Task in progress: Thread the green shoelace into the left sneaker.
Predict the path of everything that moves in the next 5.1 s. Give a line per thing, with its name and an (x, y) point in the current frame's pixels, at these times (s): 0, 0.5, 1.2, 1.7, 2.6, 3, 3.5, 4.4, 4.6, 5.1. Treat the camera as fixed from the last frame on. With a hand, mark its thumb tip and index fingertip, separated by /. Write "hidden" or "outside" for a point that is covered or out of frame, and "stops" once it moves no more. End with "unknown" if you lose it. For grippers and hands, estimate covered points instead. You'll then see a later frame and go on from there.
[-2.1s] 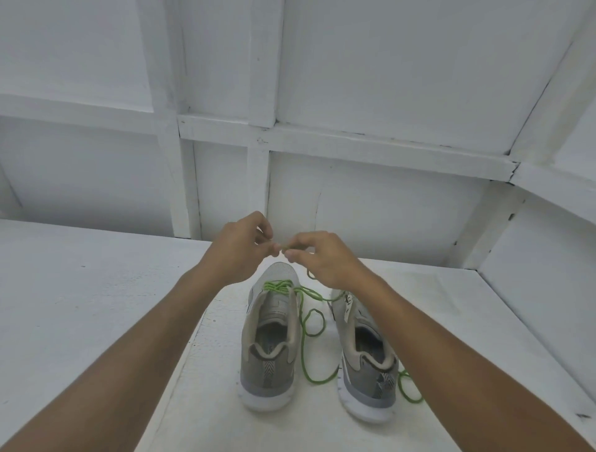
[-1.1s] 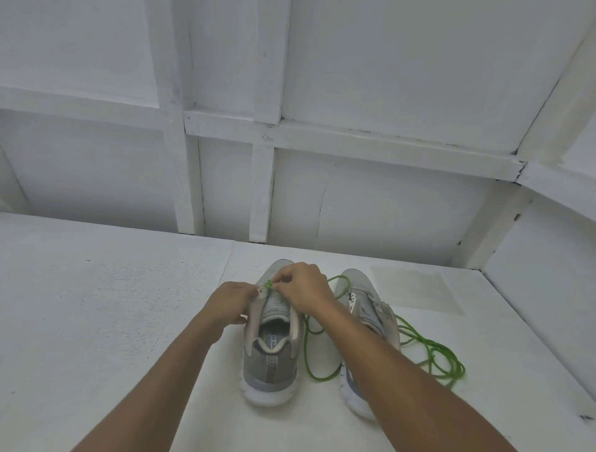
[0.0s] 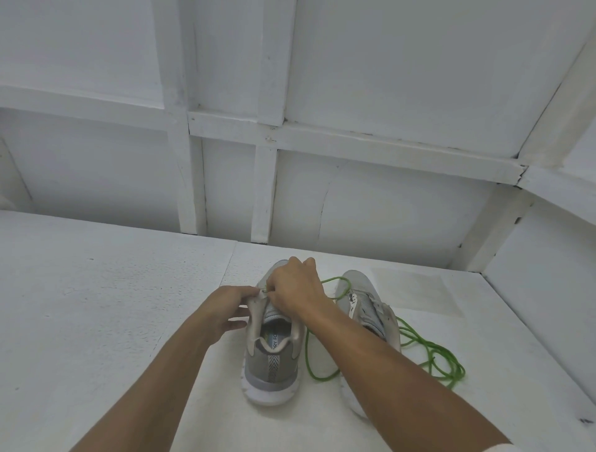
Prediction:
green shoelace: (333, 281) (276, 283) (278, 284) (277, 284) (288, 289) (292, 290) (227, 282) (227, 282) (228, 281) (232, 278)
left hand: (257, 291)/(262, 296) (234, 263)/(239, 264) (187, 207)/(188, 206) (229, 241)/(234, 249) (290, 276)/(292, 280) (286, 284)/(289, 287) (292, 287)/(299, 286) (291, 285)/(300, 283) (290, 287)/(299, 285) (296, 289)/(303, 284)
right hand: (275, 285)/(270, 290) (285, 287)/(282, 270) (293, 300)/(300, 305) (293, 301)/(300, 305) (300, 292)/(300, 309) (308, 301)/(301, 306) (309, 302)/(304, 307) (309, 303)/(303, 307) (309, 304)/(302, 307) (305, 295)/(297, 310)

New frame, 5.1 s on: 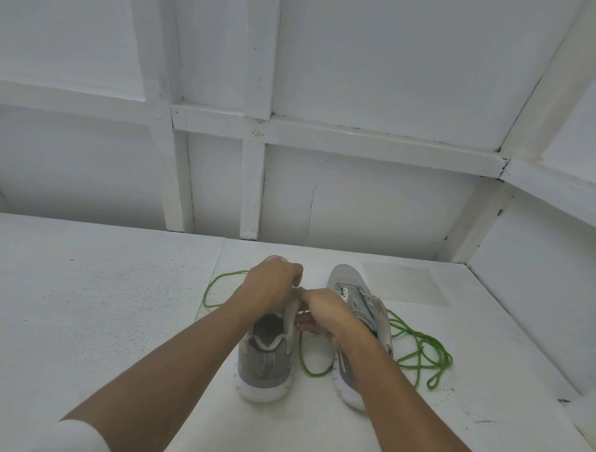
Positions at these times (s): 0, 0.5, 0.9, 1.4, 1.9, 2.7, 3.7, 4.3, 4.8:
green shoelace: (222, 276) (274, 281) (291, 282) (276, 281) (295, 282) (303, 285) (304, 285) (299, 287) (301, 333)
left hand: (287, 285)/(294, 279) (264, 286)/(257, 274) (253, 293)/(253, 296) (253, 293)/(253, 297) (254, 293)/(252, 296) (304, 257)/(306, 244) (336, 324)/(345, 314) (262, 288)/(258, 287) (240, 289)/(257, 294)
right hand: (296, 291)/(288, 305) (297, 286)/(293, 291) (395, 189)/(396, 181) (297, 278)/(298, 283) (364, 220)/(362, 218) (332, 252)/(322, 250) (355, 204)/(347, 206) (275, 253)/(272, 262) (265, 279)/(261, 283)

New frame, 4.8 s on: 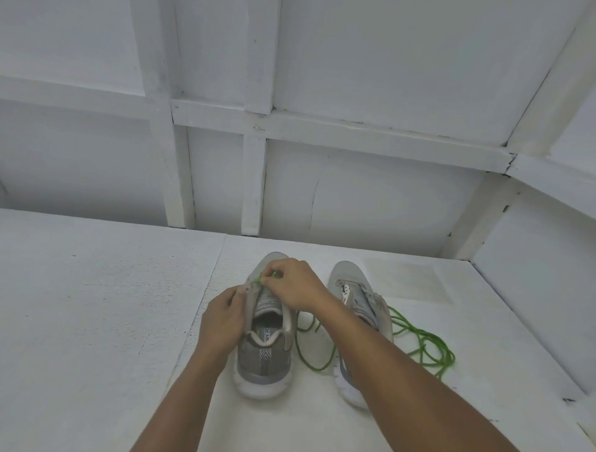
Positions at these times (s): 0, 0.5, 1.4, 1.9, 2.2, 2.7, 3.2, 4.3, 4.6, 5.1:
green shoelace: (302, 330) (301, 331) (301, 330) (323, 298) (264, 278) (274, 279) (270, 277) (275, 279) (283, 282) (292, 287)
left hand: (240, 286)/(257, 291) (236, 290)/(252, 290) (236, 292)/(254, 286) (249, 280)/(259, 288) (216, 252)/(223, 256) (243, 264)/(251, 259) (187, 208)/(191, 216) (273, 260)/(277, 264) (274, 271)/(284, 272) (281, 277)/(291, 277)
right hand: (266, 275)/(262, 279) (265, 282)/(258, 284) (260, 282)/(255, 284) (258, 281)/(255, 282) (273, 285)/(268, 268) (289, 301)/(298, 315) (294, 301)/(300, 312) (296, 281)/(295, 304) (303, 292)/(292, 298) (305, 292)/(294, 298)

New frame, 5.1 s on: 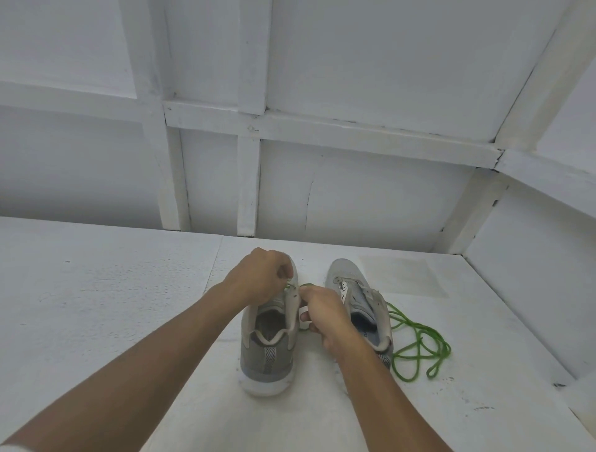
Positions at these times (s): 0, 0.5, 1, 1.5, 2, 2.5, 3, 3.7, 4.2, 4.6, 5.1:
green shoelace: (291, 286) (291, 287) (303, 285) (306, 285) (281, 281) (282, 278) (273, 278) (295, 280) (307, 289) (307, 287) (317, 282)
left hand: (280, 276)/(290, 276) (281, 277)/(290, 278) (282, 278)/(294, 278) (288, 281)/(295, 280) (289, 282)/(287, 267) (261, 296)/(252, 301) (254, 295)/(253, 296) (257, 292)/(251, 296) (298, 278)/(302, 269) (313, 251)/(317, 233) (338, 259)/(343, 236)
right hand: (304, 290)/(293, 296) (304, 290)/(291, 297) (304, 291)/(291, 298) (300, 283)/(293, 297) (301, 284)/(293, 287) (356, 236)/(350, 233) (297, 281)/(293, 282) (359, 226)/(354, 226) (319, 278)/(312, 284) (323, 266)/(322, 246) (354, 227)/(342, 227)

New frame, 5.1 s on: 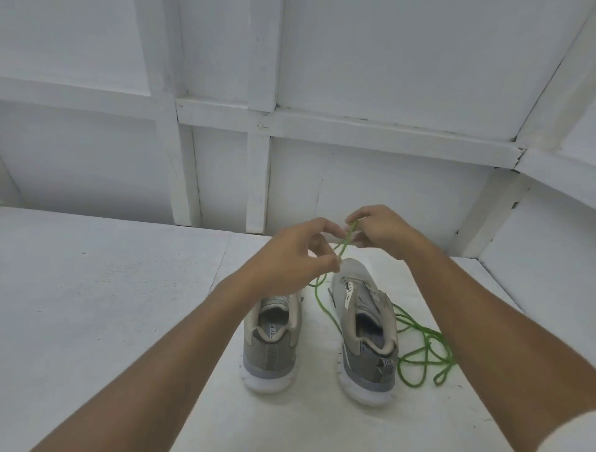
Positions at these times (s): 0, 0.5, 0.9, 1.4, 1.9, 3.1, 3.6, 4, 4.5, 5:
green shoelace: (321, 281) (313, 285) (314, 286) (323, 283) (317, 293) (315, 291) (270, 276) (276, 277) stops
left hand: (341, 258)/(348, 235) (338, 321)/(343, 312) (276, 292)/(280, 286) (257, 278)/(262, 282) (245, 288)/(259, 286) (243, 280)/(263, 294) (227, 260)/(235, 267) (178, 206)/(181, 203) (182, 227)/(189, 233) (238, 269)/(236, 282)
right hand: (362, 226)/(349, 226) (388, 174)/(382, 174) (349, 190)/(344, 190) (273, 269)/(269, 272) (264, 283)/(258, 284) (263, 279)/(259, 283) (281, 285)/(273, 260) (291, 299)/(298, 307) stops

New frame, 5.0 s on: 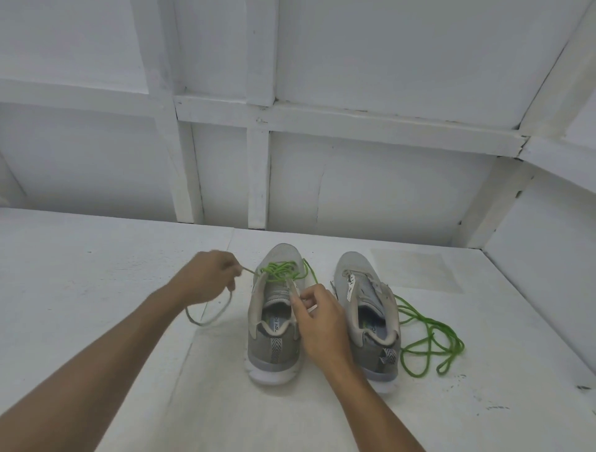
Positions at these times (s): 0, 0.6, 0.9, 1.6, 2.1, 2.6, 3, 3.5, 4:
green shoelace: (278, 271) (275, 271) (280, 270) (285, 271) (291, 275) (292, 274) (302, 264) (303, 268) (292, 278)
left hand: (240, 265)/(238, 277) (234, 249)/(233, 249) (269, 281)/(262, 275) (269, 265)/(277, 270) (281, 274)/(290, 266) (282, 277)/(291, 269) (286, 281)/(295, 276) (286, 287)/(295, 272) (270, 289)/(260, 267)
right hand: (294, 294)/(301, 302) (294, 290)/(302, 297) (299, 275)/(302, 290) (298, 275)/(296, 292) (305, 276)/(302, 297) (306, 279)/(303, 301) (306, 279)/(304, 301) (308, 279)/(301, 286) (348, 229)/(342, 226)

